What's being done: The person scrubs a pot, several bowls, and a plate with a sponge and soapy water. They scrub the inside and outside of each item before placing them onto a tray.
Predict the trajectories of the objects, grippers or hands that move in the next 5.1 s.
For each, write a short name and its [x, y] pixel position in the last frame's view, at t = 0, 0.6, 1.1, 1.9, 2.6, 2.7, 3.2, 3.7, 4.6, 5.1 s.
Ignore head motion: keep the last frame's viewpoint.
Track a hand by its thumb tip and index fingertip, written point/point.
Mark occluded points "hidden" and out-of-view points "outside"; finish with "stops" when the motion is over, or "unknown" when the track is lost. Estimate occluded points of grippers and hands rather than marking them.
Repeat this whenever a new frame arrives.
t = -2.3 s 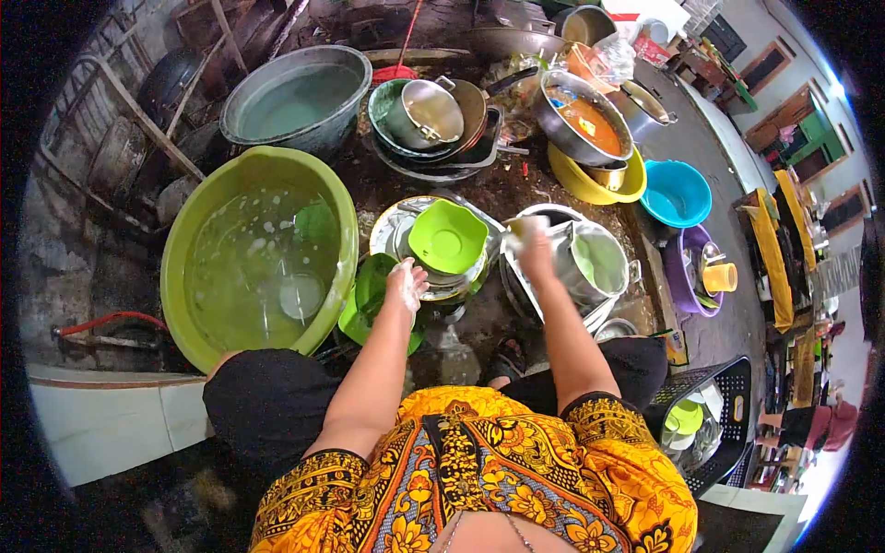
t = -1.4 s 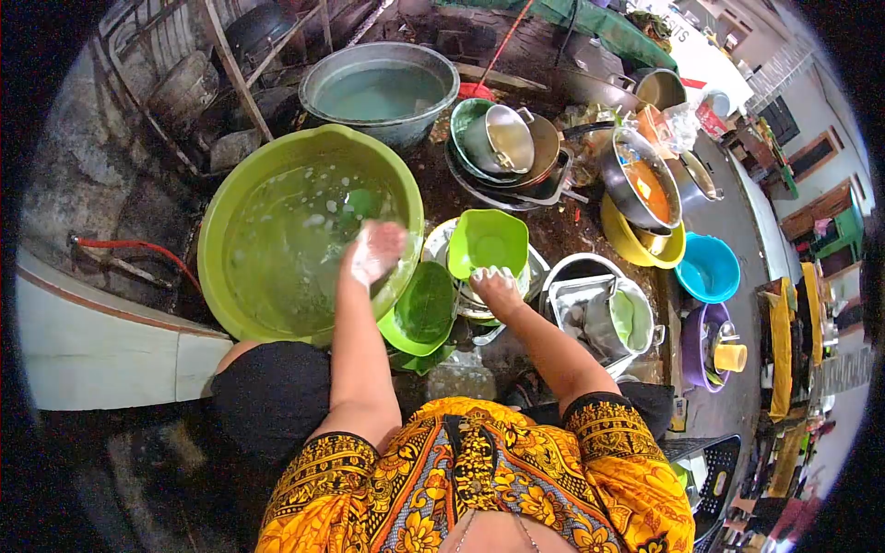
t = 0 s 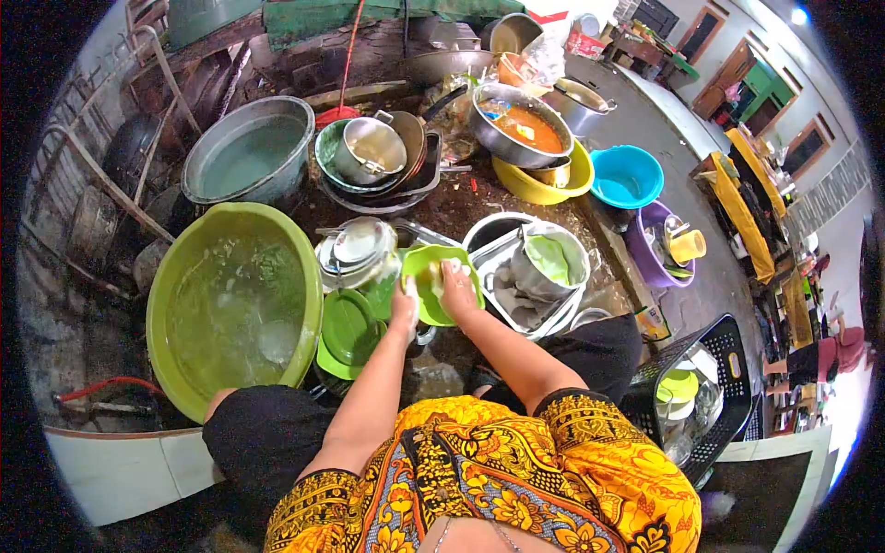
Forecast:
lime green plastic bowl: [441, 283] [411, 284] [404, 292] [421, 298] [416, 314] [420, 307] [415, 301] [424, 278] [415, 284] [412, 272]
yellow soapy sponge: [445, 270] [392, 293] [425, 279] [440, 274] [418, 286] [431, 275] [420, 265] [401, 284] [435, 254] [450, 248]
left hand: [406, 277]/[409, 274] [370, 282]/[387, 283] [373, 284]/[385, 286] [389, 280]/[397, 285] [377, 285]/[404, 293] [378, 286]/[400, 288] [413, 284]/[416, 271] [400, 273]/[405, 265] [391, 268]/[398, 259] [376, 266]/[388, 257]
right hand: [437, 290]/[435, 273] [403, 297]/[406, 285] [410, 301]/[412, 285] [436, 303]/[433, 292] [411, 312]/[406, 295] [423, 283]/[422, 271] [417, 281]/[413, 267] [406, 297]/[398, 276] [435, 264]/[437, 249] [443, 262]/[446, 250]

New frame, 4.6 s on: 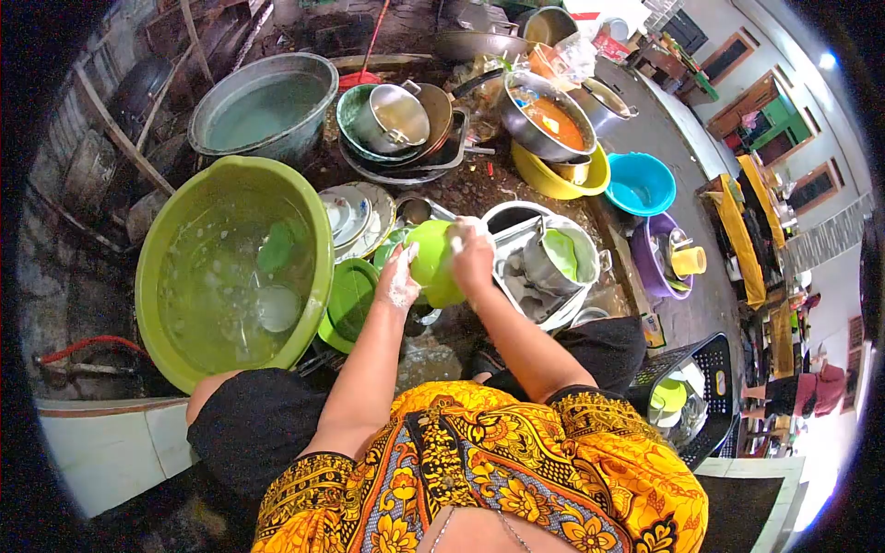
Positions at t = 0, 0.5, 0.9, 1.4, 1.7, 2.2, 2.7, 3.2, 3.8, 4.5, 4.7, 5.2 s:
lime green plastic bowl: [436, 263] [433, 251] [443, 281] [568, 231] [557, 240] [562, 254] stops
small two-handled metal pot: [393, 119] [393, 119] [393, 119] [393, 119] [393, 119] [393, 119] [396, 121] [397, 97] [388, 179] [398, 203] [403, 206] [420, 221]
yellow soapy sponge: [459, 235] [479, 231] [490, 257] [550, 222] [550, 233] [433, 158] [375, 139] [449, 101] [452, 150] [503, 172] [461, 182] [433, 170]
left hand: [413, 243]/[420, 235] [397, 240]/[409, 232] [406, 255]/[422, 254] [419, 268]/[415, 253] [358, 227]/[352, 209] [339, 245]/[308, 215] [337, 239]/[307, 212] [339, 234]/[307, 210] [400, 217]/[380, 176] [360, 204]/[352, 176] [367, 207]/[361, 178] [387, 216]/[383, 186]
right hand: [458, 245]/[462, 230] [469, 244]/[474, 232] [484, 254]/[467, 256] [555, 237]/[552, 221] [556, 239]/[563, 229] [421, 168]/[436, 153] [383, 141]/[381, 131] [447, 100]/[446, 94] [448, 155]/[440, 142] [483, 180]/[492, 180] [447, 186]/[452, 175] [427, 173]/[433, 170]

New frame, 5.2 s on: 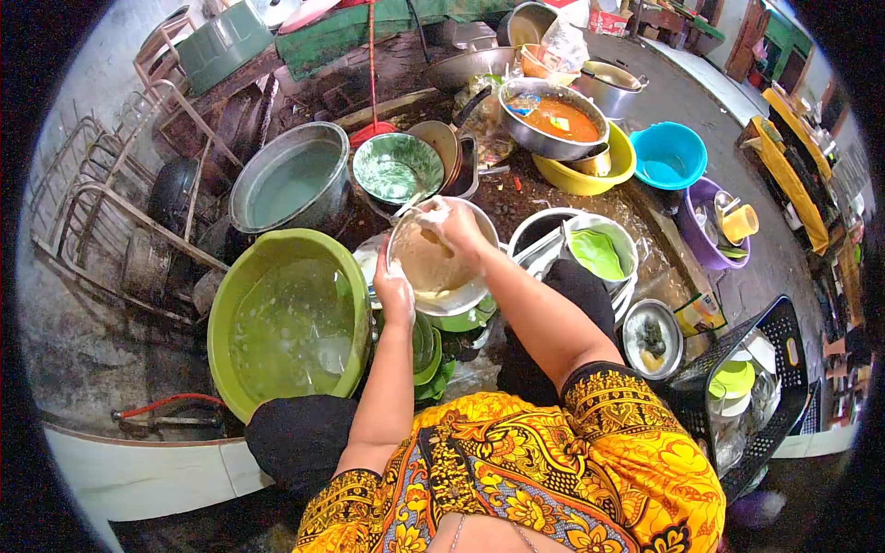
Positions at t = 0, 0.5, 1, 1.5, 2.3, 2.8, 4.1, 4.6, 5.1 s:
small two-handled metal pot: [441, 256] [416, 255] [407, 256] [402, 263] [418, 272] [422, 272] [426, 275] [424, 274] [416, 262]
yellow soapy sponge: [429, 210] [554, 217] [644, 229] [643, 354] [653, 348] [660, 334] [645, 320] [659, 320] [666, 321]
left hand: [400, 261]/[391, 236] [378, 265]/[367, 245] [374, 265]/[366, 245] [375, 268]/[362, 252] [389, 272]/[380, 249] [390, 269]/[383, 249] [396, 268]/[391, 251] [388, 276]/[378, 252] [377, 268]/[365, 244]
right hand: [423, 215]/[430, 211] [508, 168]/[518, 164] [657, 219]/[652, 225] [640, 353]/[654, 354] [649, 344]/[660, 346] [668, 327]/[668, 326] [629, 325]/[649, 322] [667, 331]/[670, 324] [676, 324]/[673, 324]

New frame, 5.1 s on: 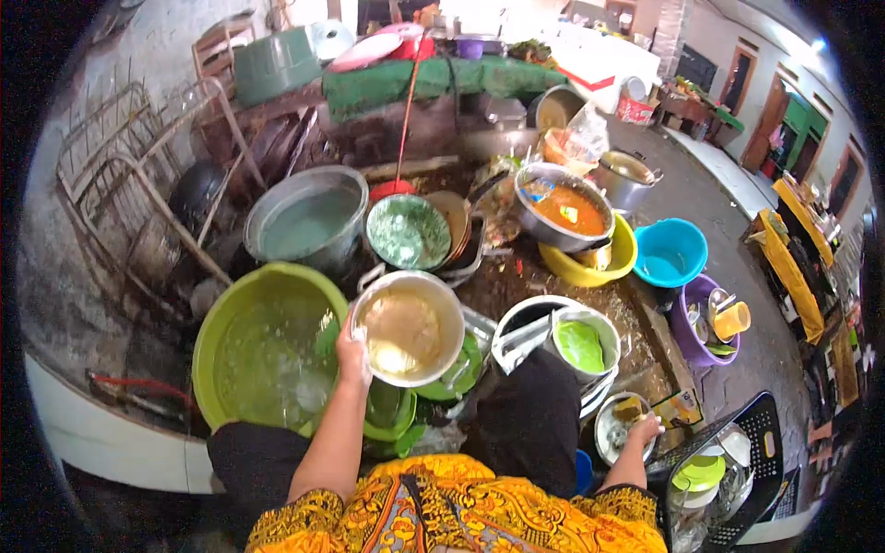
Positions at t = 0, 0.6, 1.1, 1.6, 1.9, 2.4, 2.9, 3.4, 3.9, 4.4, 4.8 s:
small two-handled metal pot: [407, 328] [409, 319] [406, 312] [415, 322] [419, 326] [435, 335] [429, 329] [424, 326] [422, 327] [437, 333] [440, 329]
yellow soapy sponge: [640, 415] [610, 320] [412, 337] [424, 339] [429, 332] [437, 321] [446, 317] [448, 327] [444, 340] [407, 325] [430, 292]
left hand: [369, 326]/[363, 302] [371, 319]/[366, 294] [373, 318]/[372, 295] [381, 327]/[384, 299] [383, 330]/[383, 307] [400, 325]/[400, 305] [393, 328]/[394, 303] [391, 319]/[388, 300] [388, 322]/[386, 302] [399, 326]/[397, 308] [400, 342]/[396, 310]
right hand: [649, 418]/[647, 418] [620, 326]/[616, 303] [403, 353]/[401, 343] [411, 354]/[417, 343] [397, 357]/[400, 347] [428, 329]/[428, 320] [433, 331]/[437, 318] [436, 339]/[439, 327] [426, 354]/[435, 342] [398, 325]/[402, 317] [420, 300]/[433, 292]

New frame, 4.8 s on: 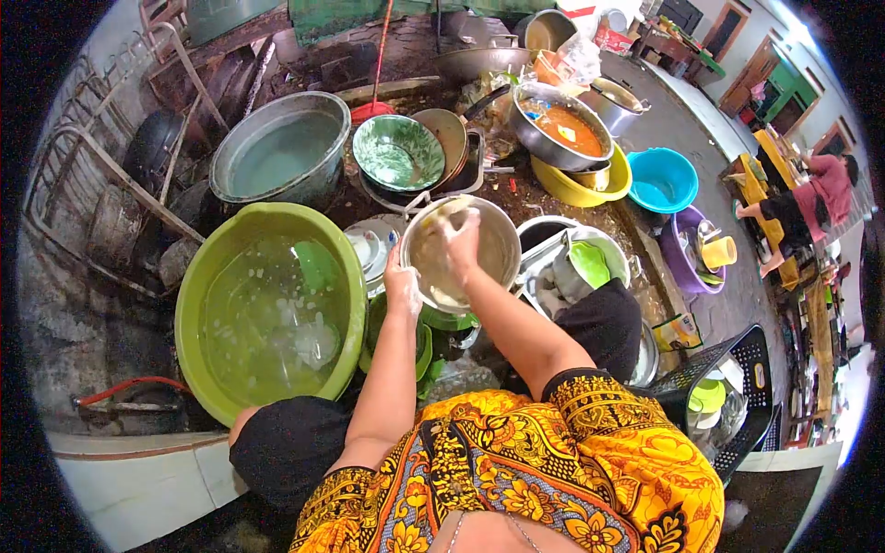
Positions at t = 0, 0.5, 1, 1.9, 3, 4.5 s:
small two-handled metal pot: [460, 254] [454, 256] [449, 271] [448, 290] [445, 278] [440, 246]
yellow soapy sponge: [448, 213] [467, 215] [471, 245] [450, 258] [470, 250] [492, 208]
left hand: [416, 272]/[407, 237] [416, 273]/[408, 237] [403, 265]/[412, 232] [417, 247]/[413, 256] [394, 249]/[398, 265] [378, 255]/[400, 250]
right hand: [437, 223]/[450, 213] [450, 214]/[463, 211] [469, 271]/[461, 258] [446, 287]/[448, 264] [456, 273]/[461, 251] [499, 216]/[494, 208]

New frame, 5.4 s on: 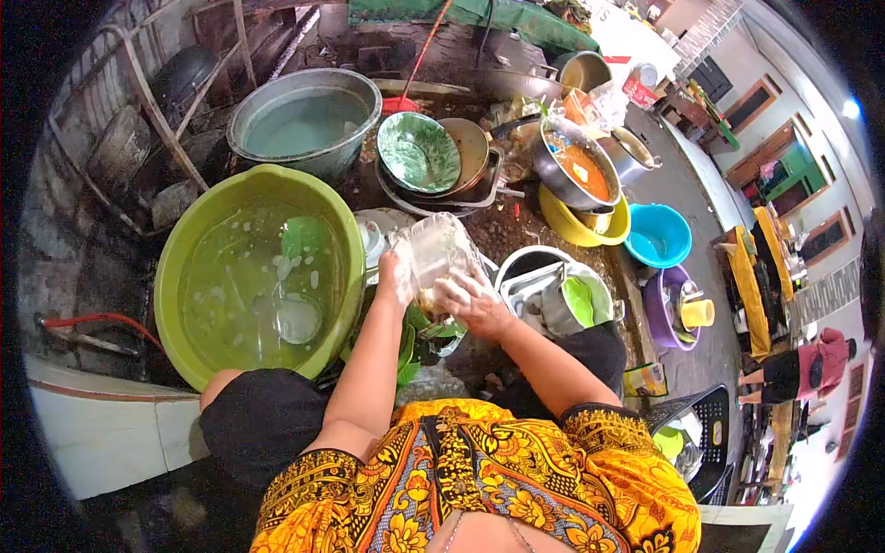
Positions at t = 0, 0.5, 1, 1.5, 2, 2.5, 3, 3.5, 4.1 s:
small two-handled metal pot: [438, 263] [445, 264] [459, 270] [454, 247] [449, 252] [456, 265] [448, 242] [467, 237] [475, 284]
yellow soapy sponge: [445, 286] [448, 267] [474, 217] [488, 288] [488, 218] [478, 210] [470, 240] [484, 245] [501, 251]
left hand: [410, 239]/[428, 234] [413, 236]/[430, 235] [445, 249]/[450, 239] [430, 246]/[429, 236] [423, 236]/[429, 224] [432, 240]/[442, 231] [411, 244]/[428, 238] [405, 236]/[432, 230] [453, 256]/[444, 263]
right hand: [455, 308]/[440, 297] [440, 283]/[433, 259] [479, 223]/[475, 219] [493, 270]/[484, 262] [491, 231]/[482, 227] [486, 221]/[481, 217] [461, 260]/[474, 240] [526, 232]/[509, 223] [495, 255]/[501, 243]

